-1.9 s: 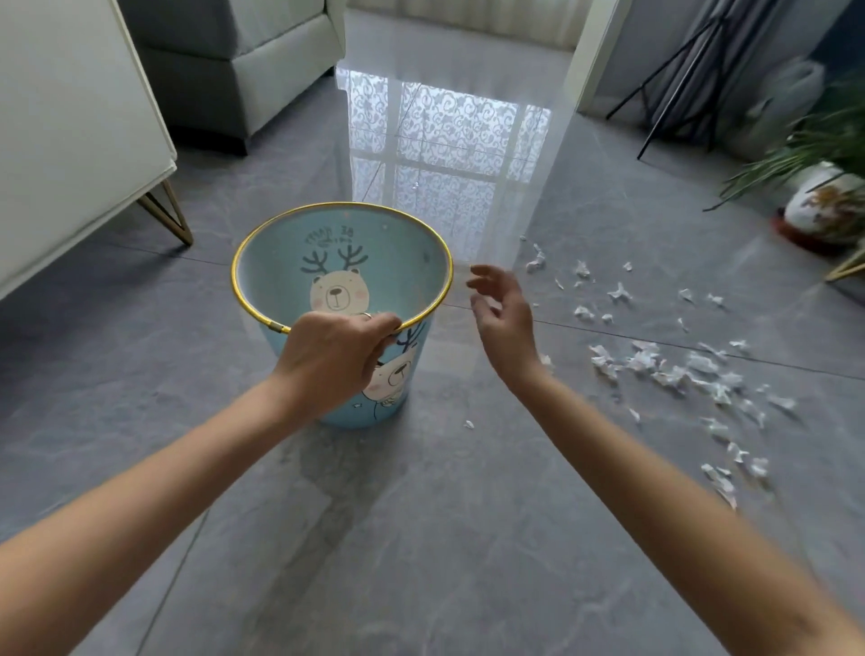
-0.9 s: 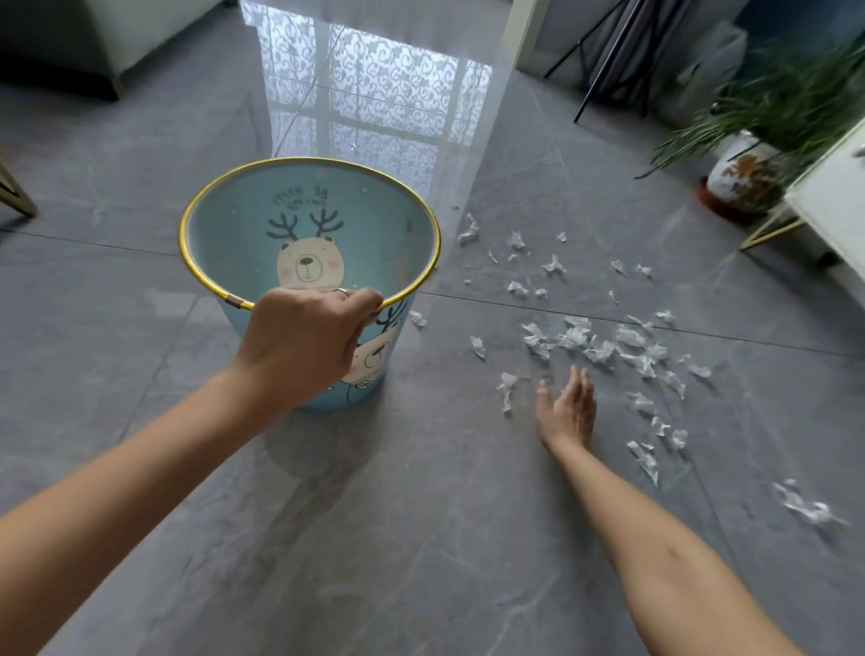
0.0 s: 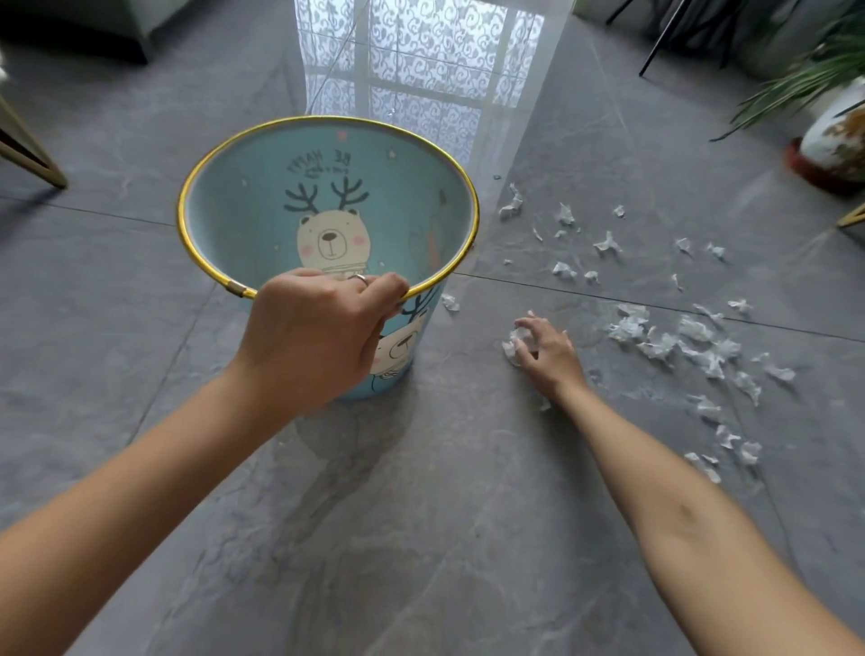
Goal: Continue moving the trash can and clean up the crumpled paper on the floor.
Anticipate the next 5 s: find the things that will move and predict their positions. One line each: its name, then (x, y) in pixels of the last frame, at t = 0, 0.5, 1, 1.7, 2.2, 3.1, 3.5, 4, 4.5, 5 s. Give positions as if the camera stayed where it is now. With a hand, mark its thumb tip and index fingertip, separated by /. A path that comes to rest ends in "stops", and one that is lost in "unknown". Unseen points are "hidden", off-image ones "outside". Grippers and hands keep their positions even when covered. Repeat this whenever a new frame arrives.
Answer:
blue trash can with gold rim: (334, 250) (333, 258) (334, 258) (326, 254) (307, 259) (332, 267) (387, 250) (383, 159) (388, 130) (396, 130)
bunch of crumpled white paper: (522, 344) (529, 376) (528, 341) (526, 267) hidden hidden hidden hidden hidden hidden
bunch of crumpled white paper: (511, 203) (511, 203) (511, 203) (511, 203) (511, 203) (511, 203) (511, 203) (511, 203) (524, 190) (574, 248)
left hand: (388, 290)/(383, 300) (389, 292)/(377, 305) (389, 291)/(377, 304) (379, 297)/(378, 305) (362, 318)/(370, 315) (377, 311)/(369, 320) (403, 292)/(381, 306) (414, 174)/(401, 190) (418, 146)/(408, 157) (432, 147)/(419, 165)
right hand: (514, 340)/(516, 324) (513, 373)/(529, 348) (564, 332)/(553, 365) (536, 244)/(531, 274) (345, 121)/(333, 200) (509, 260)/(501, 238) (443, 332)/(444, 293) (451, 254)/(452, 223) (509, 213)/(520, 199) (572, 266)/(552, 258)

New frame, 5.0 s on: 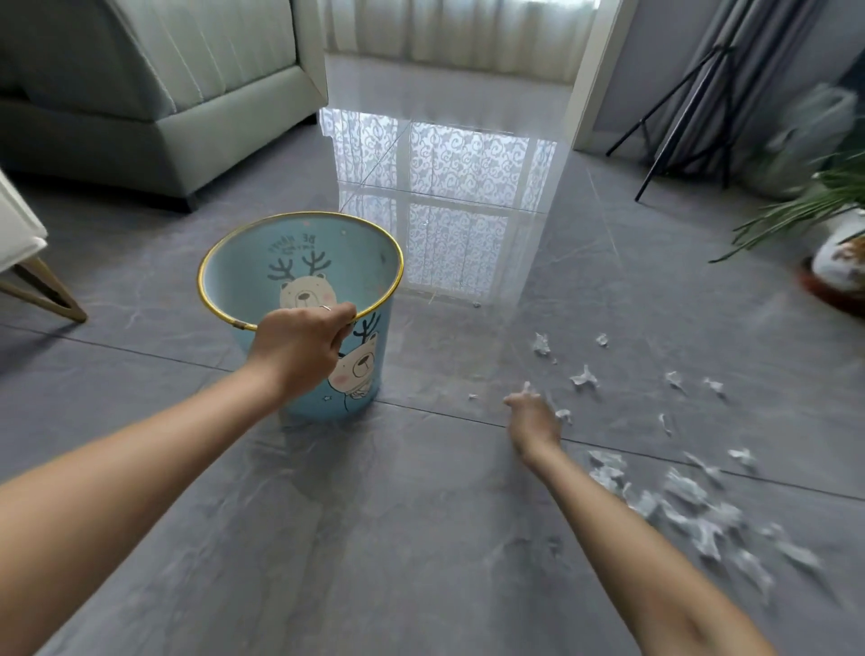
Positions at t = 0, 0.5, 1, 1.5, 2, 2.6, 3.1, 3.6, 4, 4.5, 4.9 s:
blue trash can with gold rim: (309, 308) (355, 369) (451, 459) (539, 503) (542, 504) (525, 493) (533, 498) (704, 587) (703, 569) (567, 491) (496, 449)
bunch of crumpled white paper: (528, 392) (426, 312) hidden hidden hidden hidden hidden hidden hidden hidden hidden
bunch of crumpled white paper: outside outside outside outside (706, 631) (605, 440) hidden hidden hidden hidden hidden
bunch of crumpled white paper: outside outside outside outside outside outside outside outside outside (728, 547) (667, 491)
left hand: (343, 322)/(336, 334) (381, 391)/(375, 401) (504, 510)/(487, 524) (577, 566)/(572, 584) (594, 574)/(577, 588) (563, 574)/(575, 580) (573, 588)/(580, 574) outside outside (585, 585)/(620, 590) (518, 534)/(540, 533)
right hand: (527, 411)/(510, 399) (431, 300)/(404, 284) (637, 436)/(629, 405) (665, 653)/(723, 600) (694, 599)/(699, 618) (589, 371)/(616, 453) (586, 440)/(578, 392) outside outside (704, 549)/(797, 565) (663, 501)/(690, 496)

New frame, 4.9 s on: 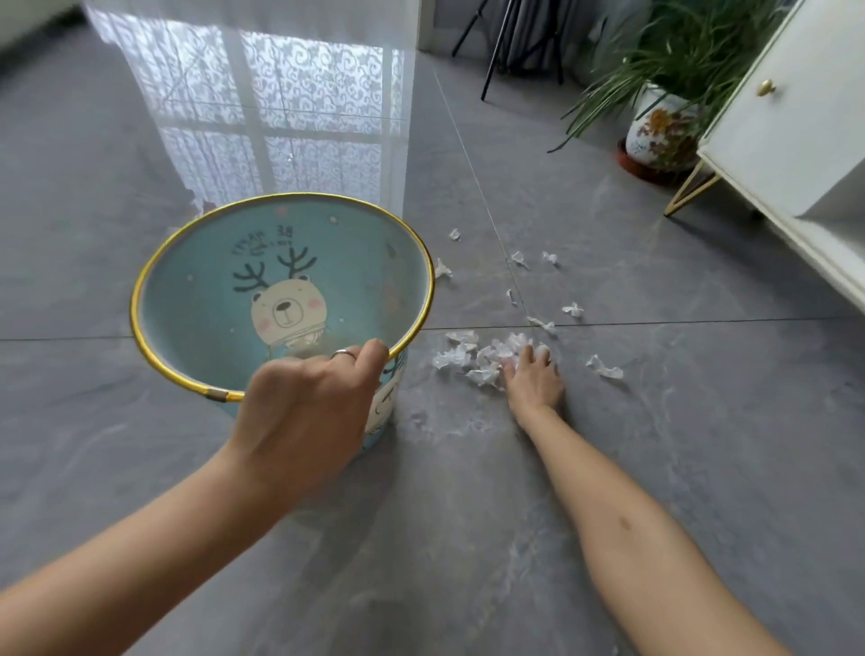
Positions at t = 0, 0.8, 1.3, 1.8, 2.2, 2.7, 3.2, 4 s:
blue trash can with gold rim: (289, 322) (281, 324) (262, 303) (278, 300) (303, 293) (307, 291) (304, 294) (301, 319)
bunch of crumpled white paper: (514, 352) (453, 179) (217, 309) hidden hidden hidden hidden hidden
bunch of crumpled white paper: (465, 358) (465, 358) (465, 358) (465, 358) (465, 358) (466, 354) (469, 342) (327, 251)
left hand: (333, 399)/(346, 390) (360, 380)/(361, 350) (314, 383)/(339, 367) (411, 337)/(397, 329) (420, 316)/(408, 320) (421, 314)/(407, 318) (456, 309)/(403, 314) (350, 366)/(378, 327)
right hand: (506, 358)/(528, 349) (461, 168)/(467, 197) (262, 190)/(276, 260) (538, 335)/(561, 310) (561, 308)/(600, 299) (460, 339)/(466, 309) (468, 336)/(479, 350) (280, 169)/(290, 234)

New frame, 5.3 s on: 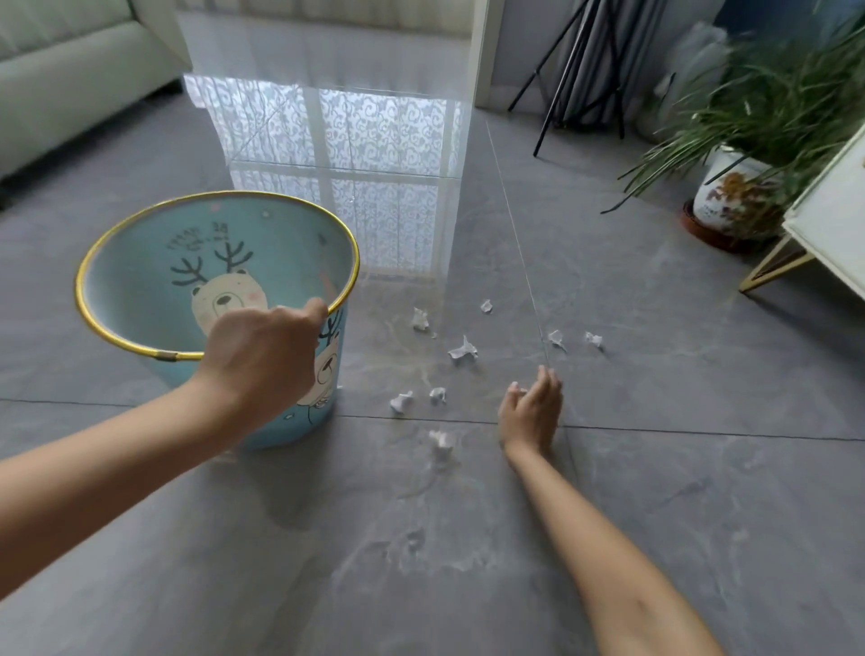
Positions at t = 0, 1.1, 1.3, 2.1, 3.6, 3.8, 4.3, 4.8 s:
blue trash can with gold rim: (232, 311) (263, 275) (270, 276) (265, 282) (157, 231) (154, 233) (173, 268) (197, 272)
bunch of crumpled white paper: (464, 349) (449, 339) (446, 353) (446, 353) (446, 353) (446, 353) (423, 399) (441, 414)
left hand: (268, 373)/(283, 353) (309, 314)/(310, 302) (321, 294)/(309, 295) (310, 311)/(315, 297) (204, 263)/(207, 247) (209, 248)/(214, 237) (225, 281)/(231, 271) (246, 301)/(246, 294)
right hand: (517, 385)/(539, 377) (441, 318)/(431, 320) (528, 298)/(535, 290) (400, 338)/(395, 316) (303, 358)/(305, 336) (330, 388)/(332, 387) (303, 419)/(306, 383) (429, 363)/(439, 359)

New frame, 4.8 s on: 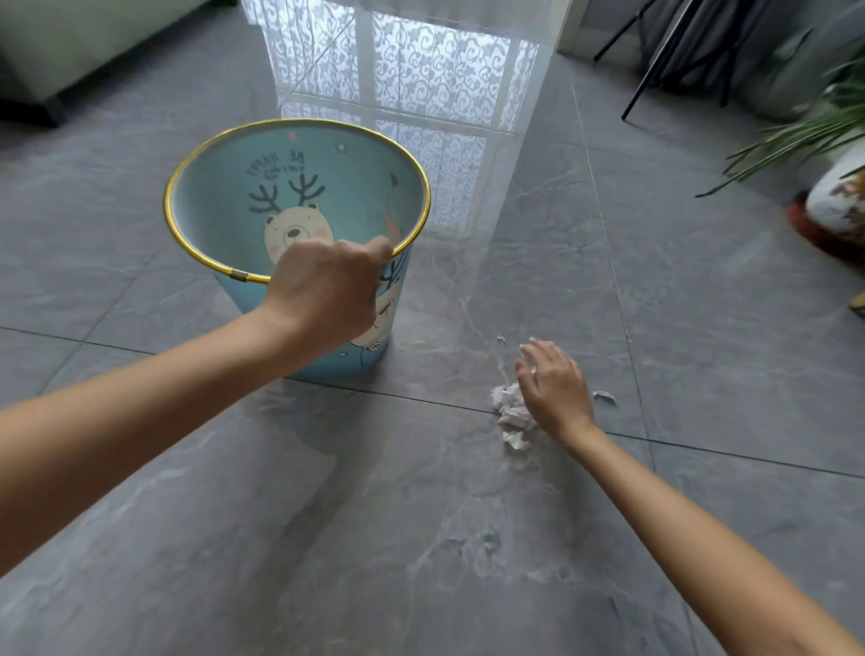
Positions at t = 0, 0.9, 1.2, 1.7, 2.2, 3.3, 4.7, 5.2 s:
blue trash can with gold rim: (304, 241) (347, 252) (355, 254) (354, 254) (373, 251) (380, 256) (371, 254) (370, 255)
bunch of crumpled white paper: (515, 408) (532, 416) (521, 412) (502, 397) (552, 207) hidden hidden hidden
tiny white paper scrap: hidden hidden hidden hidden (511, 391) (511, 391) (518, 347) hidden
tiny white paper scrap: hidden hidden hidden hidden (577, 445) (562, 441) (522, 420) (513, 417)
left hand: (351, 278)/(355, 271) (395, 286)/(399, 283) (403, 284)/(404, 285) (399, 290)/(403, 288) (409, 309)/(411, 309) (410, 319)/(414, 320) (416, 299)/(412, 293) (417, 298)/(409, 297)
right hand: (518, 358)/(522, 351) (615, 391)/(627, 384) (519, 405)/(543, 371) (502, 396)/(514, 402) (560, 163)/(547, 208) (566, 430)/(584, 459) (516, 340)/(541, 367) (516, 418)/(533, 435)

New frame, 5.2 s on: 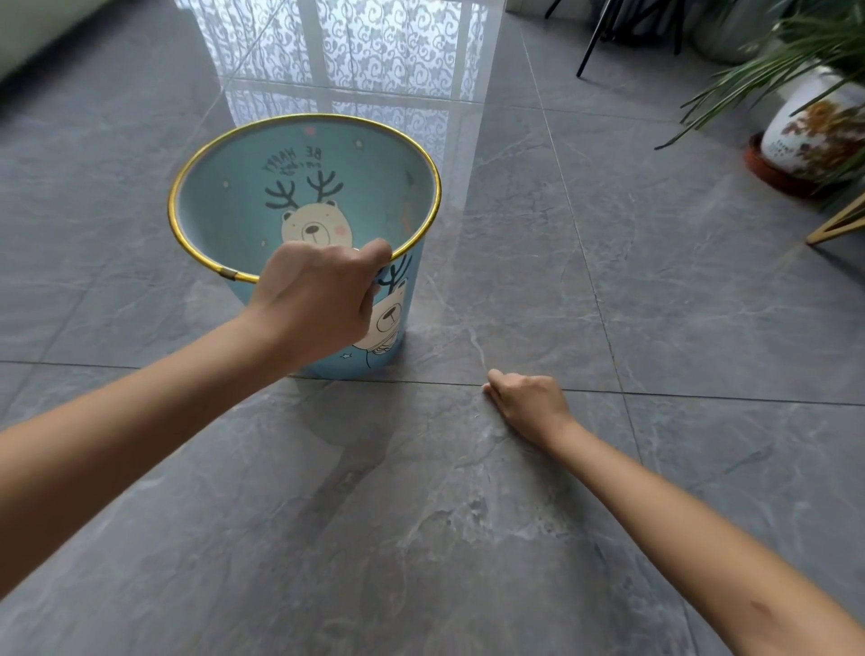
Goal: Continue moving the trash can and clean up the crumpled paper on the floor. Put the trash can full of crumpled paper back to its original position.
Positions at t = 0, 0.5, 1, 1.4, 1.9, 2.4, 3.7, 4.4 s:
blue trash can with gold rim: (312, 239) (309, 229) (307, 208) (315, 187) hidden hidden hidden hidden
left hand: (367, 278)/(359, 278) (359, 287)/(360, 272) (302, 321)/(319, 304) (265, 279)/(304, 294) unknown
right hand: (490, 387)/(509, 402) (406, 131)/(406, 180) (401, 202)/(382, 152) (416, 200)/(429, 171) unknown

